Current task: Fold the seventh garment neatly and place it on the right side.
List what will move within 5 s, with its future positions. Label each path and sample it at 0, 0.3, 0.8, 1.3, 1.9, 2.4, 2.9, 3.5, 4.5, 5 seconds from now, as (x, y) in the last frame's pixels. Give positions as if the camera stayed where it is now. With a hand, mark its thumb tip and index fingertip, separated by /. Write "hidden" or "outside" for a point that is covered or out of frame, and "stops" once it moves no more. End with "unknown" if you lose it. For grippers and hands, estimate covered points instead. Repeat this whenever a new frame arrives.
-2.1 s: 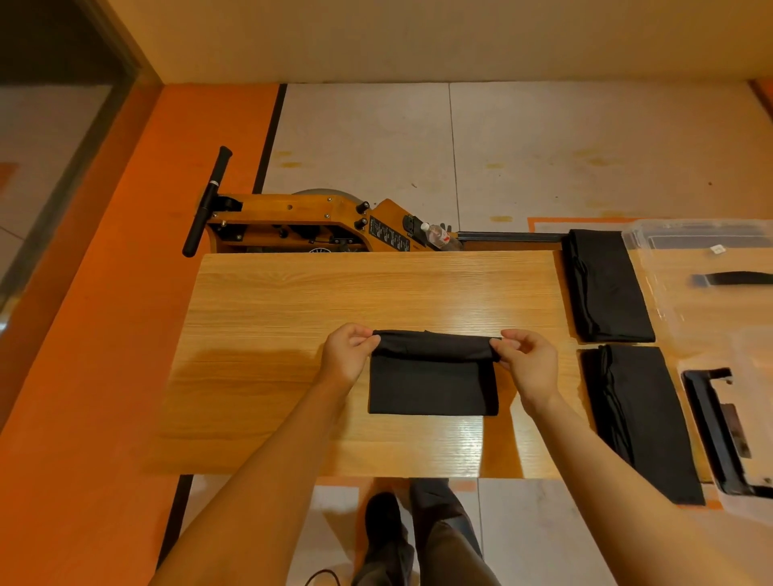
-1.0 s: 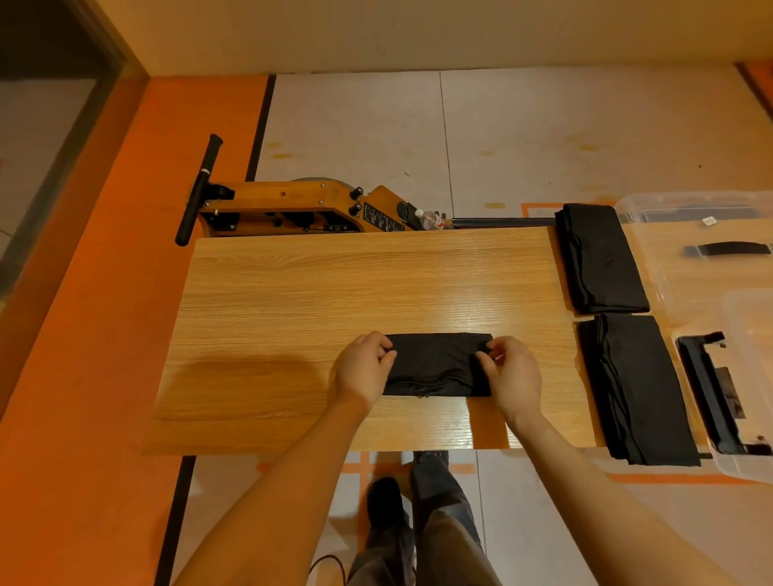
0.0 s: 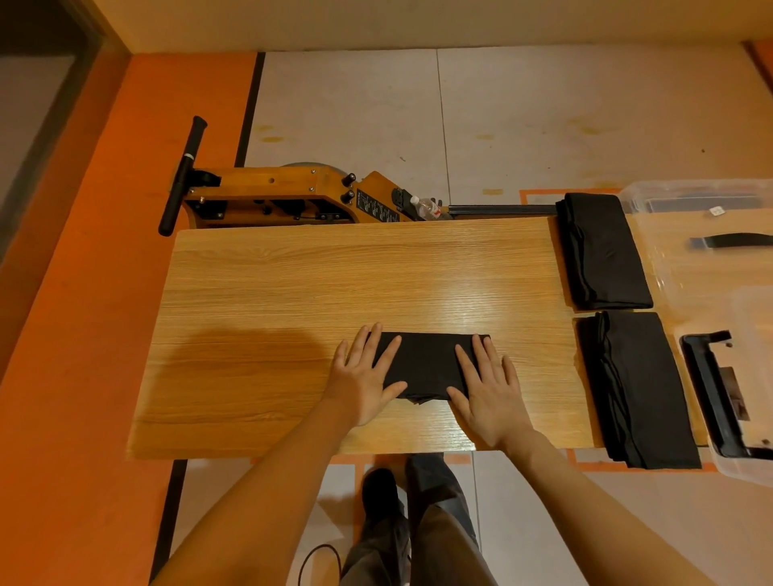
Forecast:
black folded garment: (429, 366) (426, 365) (428, 366) (429, 373) (431, 371) (458, 335) (548, 278) (604, 249) (593, 257) (590, 263)
left hand: (406, 379)/(394, 332) (392, 349)/(383, 320) (379, 347)/(370, 334) (379, 357)/(364, 359) (376, 376)/(385, 371) (404, 338)/(417, 307) (495, 255)/(525, 222) (587, 183)/(626, 184) (627, 213)/(646, 187) (611, 250)/(628, 224)
right hand: (450, 381)/(461, 345) (465, 351)/(472, 321) (469, 357)/(474, 341) (474, 374)/(492, 334) (488, 372)/(472, 365) (511, 368)/(509, 337) (604, 323)/(616, 287) (623, 286)/(661, 271) (598, 285)/(636, 283) (593, 287)/(643, 287)

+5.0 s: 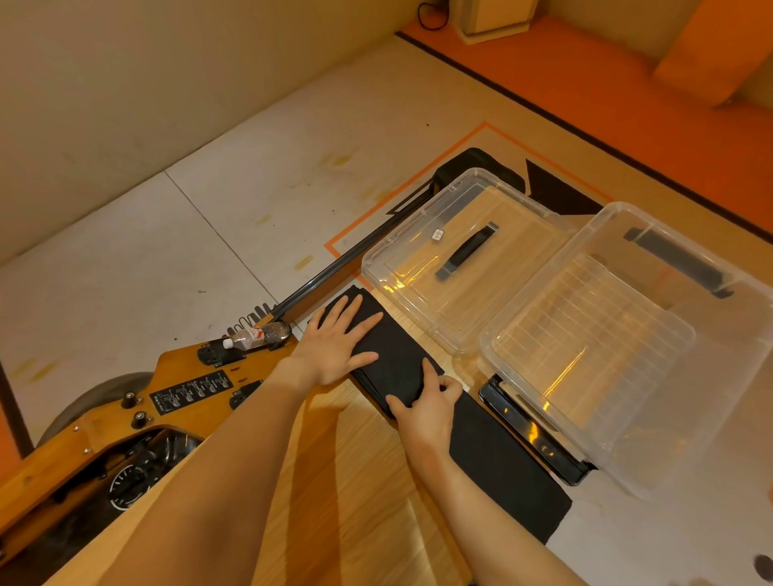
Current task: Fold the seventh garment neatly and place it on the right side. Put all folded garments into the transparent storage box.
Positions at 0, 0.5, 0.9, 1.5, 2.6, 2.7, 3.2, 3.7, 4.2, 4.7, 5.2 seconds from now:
stack of folded black garments: (504, 468) (504, 468) (504, 468) (489, 466) (442, 508) (434, 506) (441, 498) (456, 508) (445, 512) (439, 515) (425, 451)
left hand: (378, 351)/(378, 310) (383, 354)/(383, 316) (434, 421)/(436, 388) (458, 456)/(465, 404) (425, 525)/(398, 471) (420, 531)/(391, 477) (385, 497)/(348, 483) (400, 497)/(373, 486) (374, 534)/(400, 541) (391, 537)/(392, 498) (366, 468)/(371, 423)
right hand: (390, 394)/(428, 357) (402, 396)/(433, 365) (470, 461)/(486, 434) (504, 499)/(530, 476) (472, 529)/(483, 485) (466, 522)/(477, 472) (486, 491)/(513, 459) (504, 486)/(509, 468) (503, 497)/(482, 500) (486, 506)/(475, 483) (488, 445)/(477, 413)

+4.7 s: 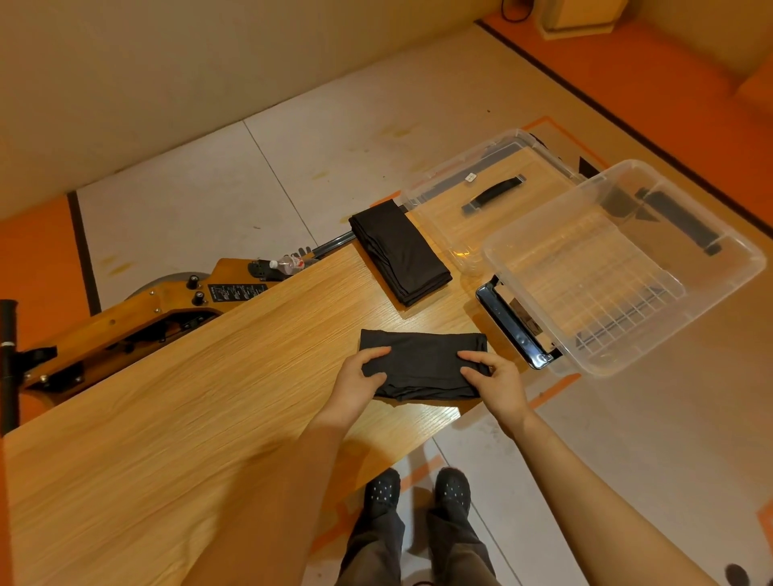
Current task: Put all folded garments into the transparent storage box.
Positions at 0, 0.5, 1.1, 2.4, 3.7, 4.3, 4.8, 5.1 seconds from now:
stack of folded black garments: (424, 365) (422, 287) (570, 212) (568, 256) stops
left hand: (384, 375)/(390, 348) (377, 296)/(386, 265) (522, 226)/(526, 194) (541, 283)/(517, 253) (508, 236)/(484, 202) (362, 263)/(348, 231) (349, 237)/(352, 212) (379, 231)/(390, 207)
right hand: (463, 369)/(457, 352) (471, 298)/(467, 275) (612, 219)/(604, 199) (593, 250)/(577, 234) (568, 206)/(548, 182) (417, 259)/(410, 233) (399, 260)/(408, 236) (391, 270)/(405, 242)

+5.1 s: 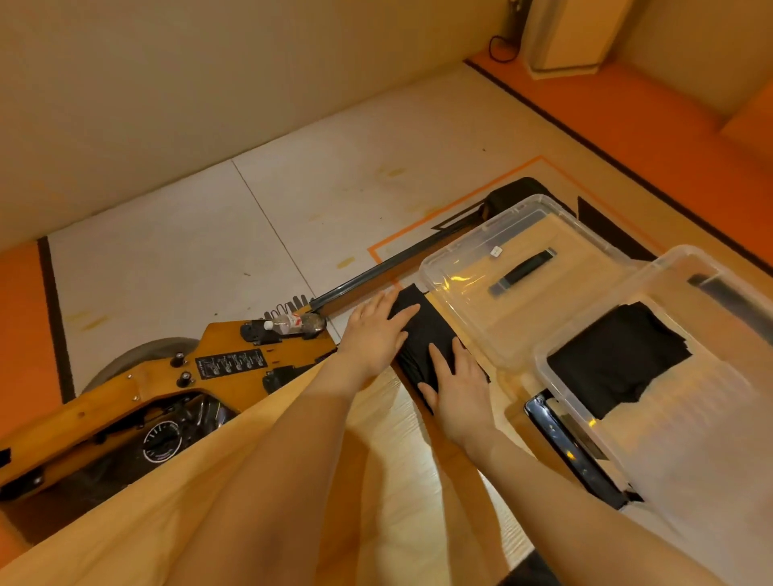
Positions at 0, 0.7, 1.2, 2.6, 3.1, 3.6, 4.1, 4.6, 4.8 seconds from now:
black folded garment: (429, 342) (432, 349) (426, 380) (434, 461) (425, 466) (427, 467) (431, 465) (429, 465) (428, 472)
stack of folded black garments: (425, 348) (428, 356) (424, 387) (433, 468) (424, 473) (426, 473) (430, 471) (428, 471) (428, 479)
left hand: (405, 329)/(415, 299) (418, 335)/(421, 306) (410, 375)/(399, 344) (404, 461)/(388, 414) (406, 470)/(379, 424) (383, 463)/(371, 422) (368, 469)/(381, 470) (383, 473)/(391, 437) (378, 493)/(390, 448)
right hand: (421, 377)/(435, 339) (419, 399)/(434, 353) (437, 424)/(425, 372) (469, 483)/(489, 416) (470, 489)/(473, 430) (473, 476)/(480, 428) (489, 466)/(477, 470) (473, 491)/(462, 463) (475, 494)/(462, 465)

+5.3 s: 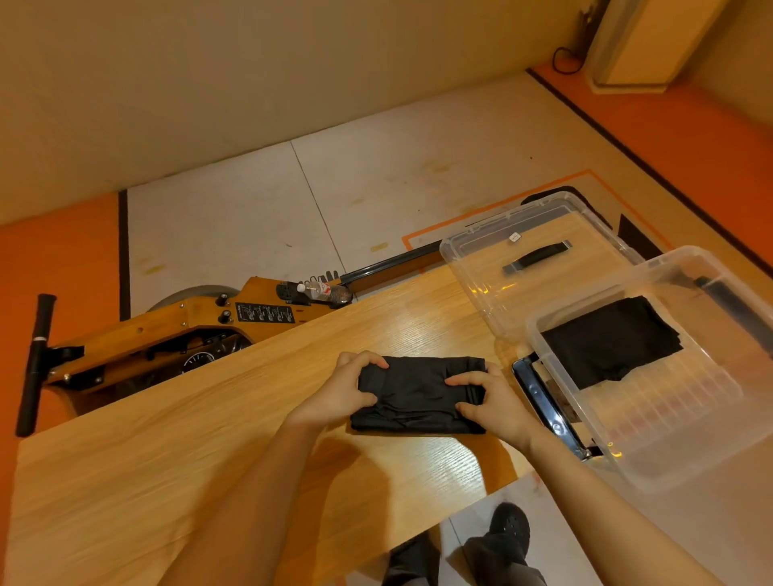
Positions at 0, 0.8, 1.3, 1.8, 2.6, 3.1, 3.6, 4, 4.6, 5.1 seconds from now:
black folded garment: (419, 394) (555, 316) (616, 361) (603, 395) (607, 394) (604, 398) stops
stack of folded black garments: (418, 401) (656, 336) (740, 377) (701, 407) (708, 406) (700, 406) (699, 401) (699, 405) hidden hidden
left hand: (375, 398)/(389, 368) (563, 345)/(571, 301) (660, 392)/(655, 347) (633, 425)/(625, 386) (630, 394)/(605, 367) (653, 414)/(615, 354) (648, 405)/(612, 349) (629, 296)/(594, 268) (528, 250)/(503, 227) (514, 286)/(480, 260)
right hand: (458, 409)/(446, 383) (654, 318)/(634, 294) (721, 359)/(704, 340) (700, 400)/(679, 382) (686, 354)/(689, 352) (712, 394)/(640, 337) (708, 383)/(640, 333) (661, 291)/(638, 257) (598, 233)/(589, 204) (583, 262)/(574, 219)

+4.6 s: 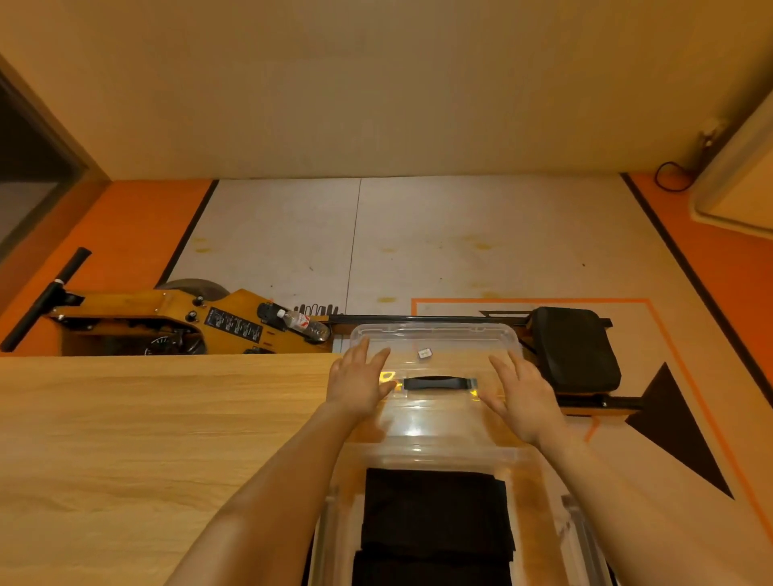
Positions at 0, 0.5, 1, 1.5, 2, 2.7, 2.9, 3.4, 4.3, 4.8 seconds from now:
clear plastic lid with black handle: (436, 384) (435, 384) (435, 380) (442, 342) (460, 359) (462, 541) (458, 565) (454, 584) (451, 579) (457, 584)
left hand: (394, 376)/(386, 342) (393, 403)/(378, 362) (397, 404)/(374, 359) (405, 361)/(374, 321) (415, 364)/(375, 324) (407, 546)/(357, 484) (404, 572)/(355, 508) outside/(352, 526) outside/(451, 529) outside/(525, 546)
right hand: (479, 389)/(492, 353) (476, 410)/(497, 359) (471, 405)/(499, 359) (478, 359)/(512, 314) (512, 377)/(549, 334) (524, 559)/(562, 487) outside/(562, 510) outside/(559, 531) outside/(582, 530) outside/(595, 554)

